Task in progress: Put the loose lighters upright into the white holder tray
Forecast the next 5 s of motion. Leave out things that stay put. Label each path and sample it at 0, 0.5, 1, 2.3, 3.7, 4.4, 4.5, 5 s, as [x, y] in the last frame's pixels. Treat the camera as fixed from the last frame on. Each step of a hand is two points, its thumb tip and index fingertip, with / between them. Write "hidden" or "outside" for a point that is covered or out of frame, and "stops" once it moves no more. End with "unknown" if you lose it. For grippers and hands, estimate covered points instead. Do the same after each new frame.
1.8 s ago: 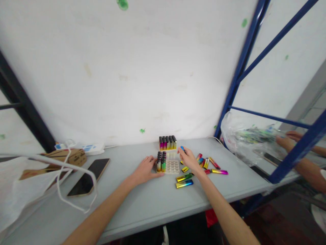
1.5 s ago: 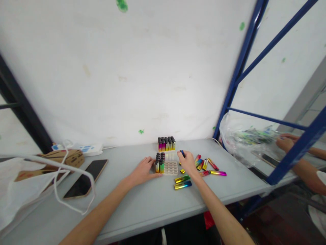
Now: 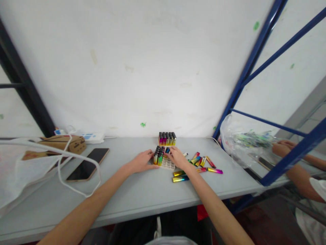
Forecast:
green and gold lighter: [184, 163] [184, 163] [184, 163] [181, 149] [167, 152] stops
right hand: [165, 153]/[167, 155] [181, 149]/[182, 149] [188, 163]/[185, 158] [175, 146]/[179, 155] [167, 155]/[170, 158] [168, 156]/[172, 156] [181, 152]/[185, 152] [181, 151]/[183, 149]

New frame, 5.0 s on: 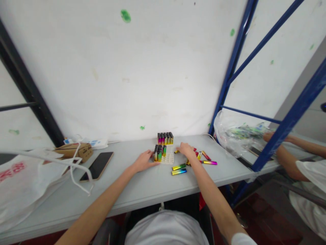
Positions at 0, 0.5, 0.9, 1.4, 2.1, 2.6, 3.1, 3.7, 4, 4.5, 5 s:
silver and gold lighter: [178, 151] [179, 145] [182, 145] [178, 149] [174, 151] [166, 152] [164, 155] [164, 152] stops
red and gold lighter: [193, 155] [193, 155] [193, 155] [193, 155] [193, 155] [193, 155] [193, 155] [193, 155] [193, 152] [185, 142] [182, 149]
right hand: [179, 149]/[181, 147] [177, 141]/[176, 144] [183, 138]/[181, 147] [178, 143]/[179, 152] [173, 145]/[171, 148] [164, 151]/[165, 151] [161, 152]/[166, 154] [191, 147]/[194, 148] [191, 149]/[195, 150] [181, 141]/[182, 144] [177, 146]/[181, 154]

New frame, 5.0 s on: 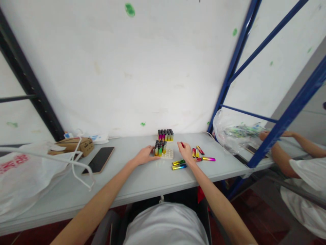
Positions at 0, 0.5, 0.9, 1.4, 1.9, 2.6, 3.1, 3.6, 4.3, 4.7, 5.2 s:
red and gold lighter: [182, 145] [180, 147] [175, 148] [170, 149] [165, 149] stops
blue and gold lighter: [188, 151] [188, 151] [188, 151] [188, 151] [188, 151] [184, 148] [183, 146] [179, 144] [178, 148] [176, 147] [170, 146]
right hand: [178, 142]/[181, 150] [175, 144]/[178, 151] [172, 147]/[173, 151] [167, 149]/[168, 154] [164, 151]/[165, 152] [169, 147]/[170, 148] [184, 147]/[182, 142] [178, 140]/[178, 144] [177, 141]/[179, 150] [175, 140]/[174, 150] [168, 148]/[167, 144]

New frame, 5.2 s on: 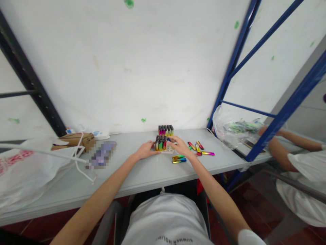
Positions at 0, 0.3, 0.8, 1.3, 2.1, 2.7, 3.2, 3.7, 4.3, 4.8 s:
blue and gold lighter: [171, 140] [169, 143] [165, 145] stops
red and gold lighter: [193, 146] [193, 146] [193, 146] [192, 145] [190, 143] [180, 136] [176, 143] [179, 142] [171, 139] [168, 140]
right hand: [168, 143]/[167, 139] [166, 145]/[167, 142] [163, 147]/[164, 146] [188, 140]/[188, 138] [190, 144]/[192, 144] [177, 136]/[178, 138] [172, 142]/[175, 147] [174, 139]/[176, 144] [169, 138]/[171, 143] [167, 142]/[168, 143]

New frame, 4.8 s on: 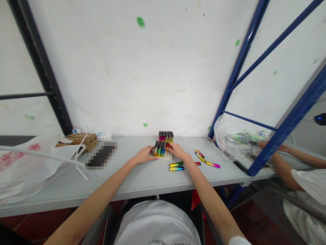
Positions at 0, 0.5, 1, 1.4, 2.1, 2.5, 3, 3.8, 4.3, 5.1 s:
red and gold lighter: [200, 153] [197, 148] [194, 144] [193, 145] [182, 145] [179, 145] [175, 145] [168, 146] stops
green and gold lighter: [184, 155] [184, 155] [184, 155] [184, 155] [184, 155] [184, 155] [184, 155] [184, 155] [184, 155] [180, 148]
right hand: [166, 148]/[167, 149] [193, 148]/[194, 146] [192, 145]/[191, 145] [191, 145]/[192, 146] [182, 141]/[183, 150] [180, 142]/[181, 149] [175, 140]/[173, 143] [168, 146]/[167, 147] [184, 141]/[184, 144] [176, 147]/[179, 150]

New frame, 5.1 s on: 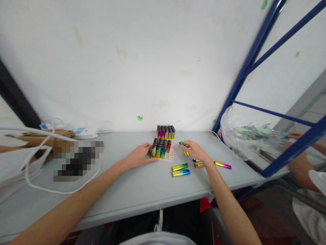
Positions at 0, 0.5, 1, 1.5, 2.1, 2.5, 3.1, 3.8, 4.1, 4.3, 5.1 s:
green and gold lighter: [184, 148] [183, 141] [181, 142] [178, 141] [169, 149] stops
magenta and gold lighter: [223, 165] [223, 165] [223, 165] [223, 165] [223, 165] [224, 164] [225, 163] [188, 139] [184, 141] [181, 144] [181, 141]
right hand: [180, 146]/[183, 149] [177, 138]/[181, 147] [176, 140]/[180, 148] [175, 140]/[176, 146] [169, 150]/[171, 154] [188, 144]/[189, 145] [221, 165]/[216, 158] [186, 138]/[182, 137] [178, 140]/[180, 140] [178, 136]/[177, 144] [175, 139]/[178, 147]

